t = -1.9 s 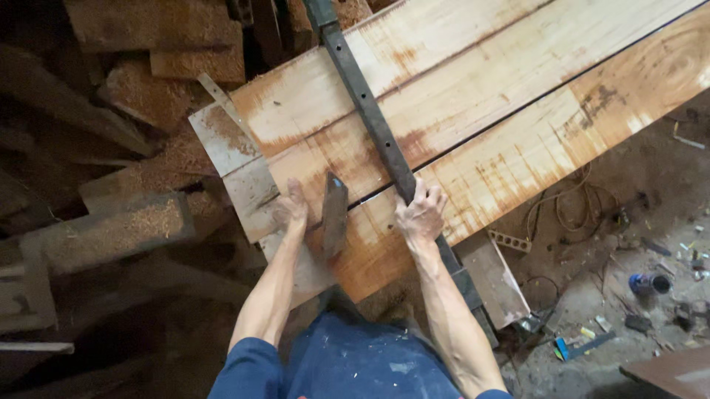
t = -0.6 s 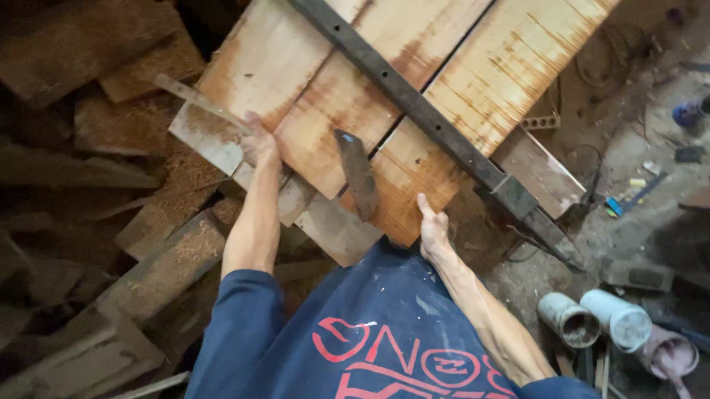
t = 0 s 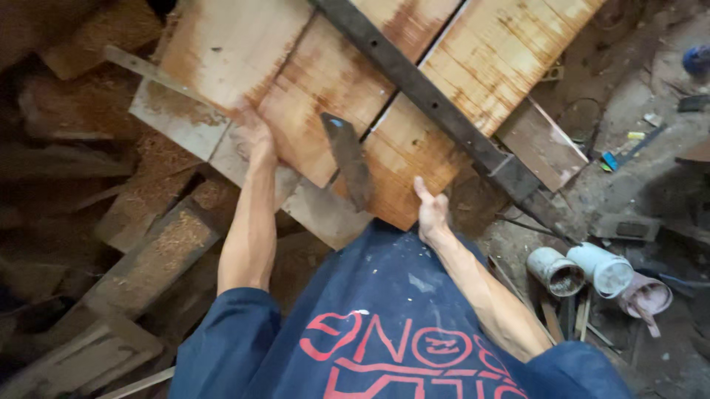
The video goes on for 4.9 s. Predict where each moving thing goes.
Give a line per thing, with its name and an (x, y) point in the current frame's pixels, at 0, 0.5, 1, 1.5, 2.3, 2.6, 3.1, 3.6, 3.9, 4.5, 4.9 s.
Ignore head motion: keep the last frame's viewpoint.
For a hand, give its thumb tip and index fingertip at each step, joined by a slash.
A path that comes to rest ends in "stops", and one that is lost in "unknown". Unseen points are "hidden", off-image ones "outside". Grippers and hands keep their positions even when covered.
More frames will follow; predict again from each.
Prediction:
dark wooden block: (347, 160) (347, 160) (347, 160) (347, 160) (361, 159) (420, 196) (460, 229) (449, 199) (446, 203) (449, 211) (492, 204)
long metal bar clamp: (422, 91) (422, 91) (422, 91) (390, 62) (417, 84) (479, 115) (479, 115) (436, 82) (426, 91) (402, 78) (401, 71)
orange-toned plank with a knot: (477, 89) (493, 94) (506, 77) (544, 35) (542, 70) (555, 127) stops
pale plank with a reddish stain: (349, 78) (375, 72) (391, 40) (437, 24) stops
left hand: (237, 88)/(235, 127) (251, 103)/(257, 112) (257, 107)/(263, 132) (288, 141)/(270, 158) (379, 174)/(330, 158) (405, 227)/(395, 207) (448, 208)/(448, 173) (465, 172)/(489, 140) (469, 178)/(490, 145) (463, 174)/(487, 145) (443, 126)/(446, 123)
right hand: (418, 177)/(416, 173) (426, 185)/(423, 182) (427, 193)/(437, 193) (428, 129)/(449, 98) (446, 147)/(463, 118) (441, 223)/(449, 203) (449, 221)/(432, 219) (445, 185)/(433, 179) (448, 181)/(438, 177) (453, 194)/(436, 201) (479, 214)/(479, 184)

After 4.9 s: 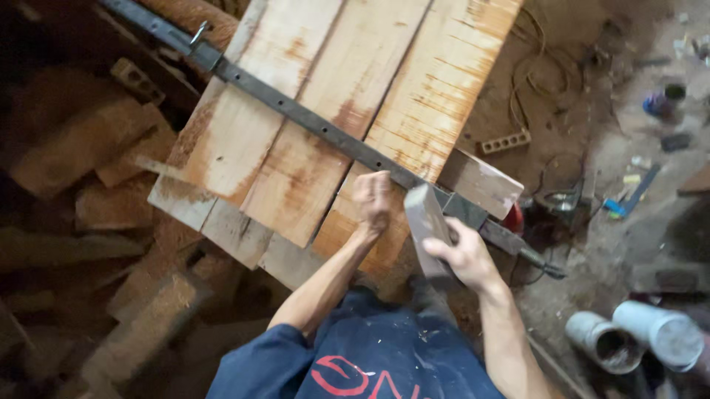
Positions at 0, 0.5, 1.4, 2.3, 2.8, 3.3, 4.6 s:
dark wooden block: (429, 233) (309, 218) stops
long metal bar clamp: (344, 142) (344, 142) (345, 141) (325, 169) (324, 166) (336, 205) (336, 205)
left hand: (385, 179)/(388, 178) (321, 254)/(331, 258) (406, 225)/(402, 217) (420, 228)/(412, 218) (413, 228)/(403, 221) (595, 156)/(586, 167) outside
right hand: (426, 247)/(430, 225) (413, 247)/(411, 249) (498, 220)/(504, 225) (446, 266)/(449, 269) (512, 252)/(509, 251) (637, 186)/(623, 189) outside

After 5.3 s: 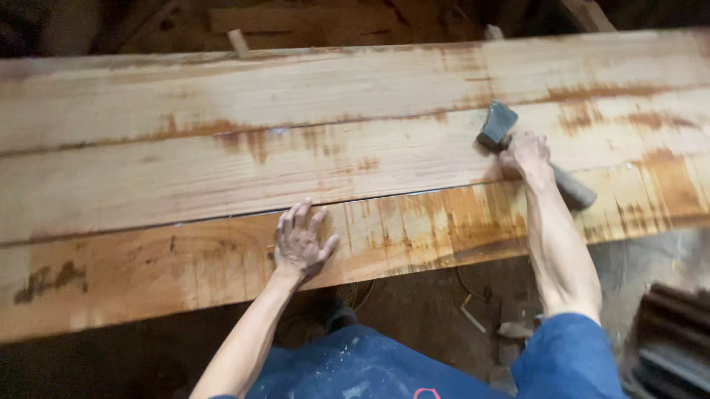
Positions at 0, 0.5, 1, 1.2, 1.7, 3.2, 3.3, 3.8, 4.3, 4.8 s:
hatchet: (530, 157) (323, 237) (145, 378) outside outside outside outside outside outside outside
left hand: (337, 239)/(324, 209) (294, 240)/(287, 225) outside/(91, 396) outside outside outside outside outside outside outside
right hand: (500, 151)/(507, 137) (330, 222)/(331, 213) (179, 318)/(183, 309) (116, 361)/(122, 346) outside outside outside outside outside outside

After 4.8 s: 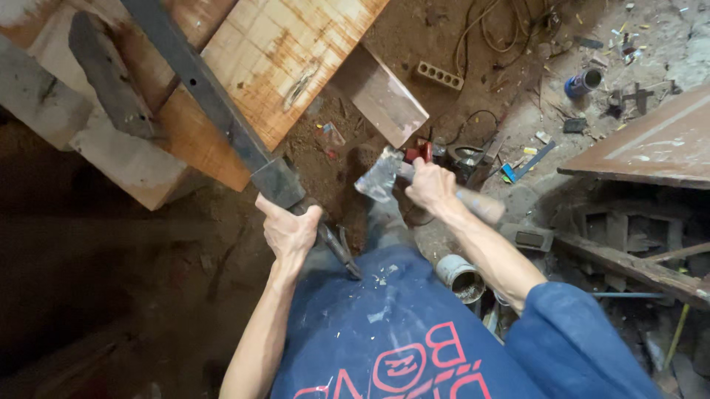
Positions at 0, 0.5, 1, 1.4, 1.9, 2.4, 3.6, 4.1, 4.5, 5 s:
long metal bar clamp: (194, 80) (198, 81) (196, 78) (197, 79) (197, 82) (191, 72) (178, 58) (160, 31) (182, 7) outside
hatchet: (422, 185) (401, 173) (402, 176) (414, 165) (416, 159) (417, 149) (403, 187) (401, 107) outside outside
left hand: (312, 206)/(263, 188) (310, 206)/(261, 187) (313, 205)/(263, 186) (315, 204)/(265, 186) (314, 204)/(263, 187) (313, 200)/(261, 185) (312, 202)/(261, 188) (308, 195)/(259, 184) (345, 161)/(300, 163) (372, 132)/(330, 135)
right hand: (411, 191)/(413, 178) (406, 185)/(409, 169) (405, 188)/(409, 173) (414, 181)/(413, 165) (412, 182)/(411, 164) (405, 165)/(408, 152) (399, 183)/(399, 170) (406, 122)/(406, 107) outside (384, 189)/(378, 148)

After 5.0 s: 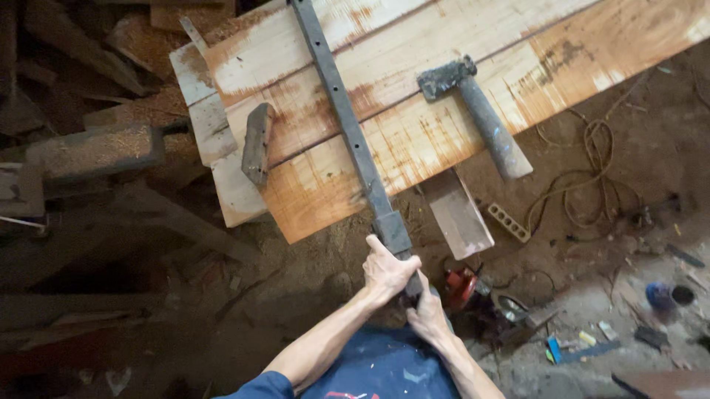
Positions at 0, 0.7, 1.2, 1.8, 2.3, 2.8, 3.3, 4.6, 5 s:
long metal bar clamp: (347, 120) (344, 125) (347, 111) (348, 106) (357, 131) (357, 131) (346, 98) (355, 121) (343, 91)
orange-toned plank with a knot: (527, 89) (516, 88) (529, 64) (515, 72) (434, 121) (427, 102) stops
left hand: (412, 254)/(379, 241) (301, 208)/(307, 225) (299, 199)/(307, 221) (290, 191)/(304, 221) (287, 193)/(296, 219) (323, 212)/(292, 186) (325, 209)/(318, 172) (327, 200)/(315, 162) (288, 143)/(263, 122)
right hand: (406, 304)/(416, 268) (398, 297)/(412, 268) (407, 288)/(420, 257) (408, 277)/(422, 245) (405, 272)/(416, 243) (402, 272)/(417, 245) (394, 250)/(410, 225) (397, 258)/(416, 232) (397, 257)/(415, 231)

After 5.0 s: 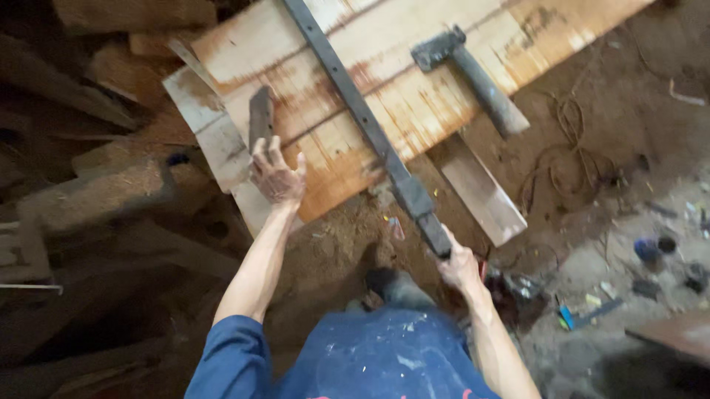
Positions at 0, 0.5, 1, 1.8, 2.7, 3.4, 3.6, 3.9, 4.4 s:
dark wooden block: (261, 122) (260, 116) (356, 215) (378, 214) (380, 193) (382, 234) (400, 237) (463, 218) (470, 197)
long metal bar clamp: (353, 98) (352, 108) (362, 118) (354, 99) (357, 98) (378, 119) (378, 119) (376, 128) (374, 113)
left hand: (303, 157)/(276, 139) (273, 154)/(247, 139) (332, 244)/(334, 233) (375, 202)/(397, 169) (401, 190)/(425, 180) (358, 268)/(358, 256) (346, 259)/(358, 232) (391, 216)/(401, 189) (407, 210)/(424, 182)
right hand: (428, 253)/(441, 224) (430, 256)/(439, 227) (437, 271)/(460, 257) (360, 216)/(361, 210) (375, 199)/(396, 192) (347, 275)/(365, 255) (425, 298)/(409, 282) (528, 287)/(482, 258) (479, 271)/(473, 271)

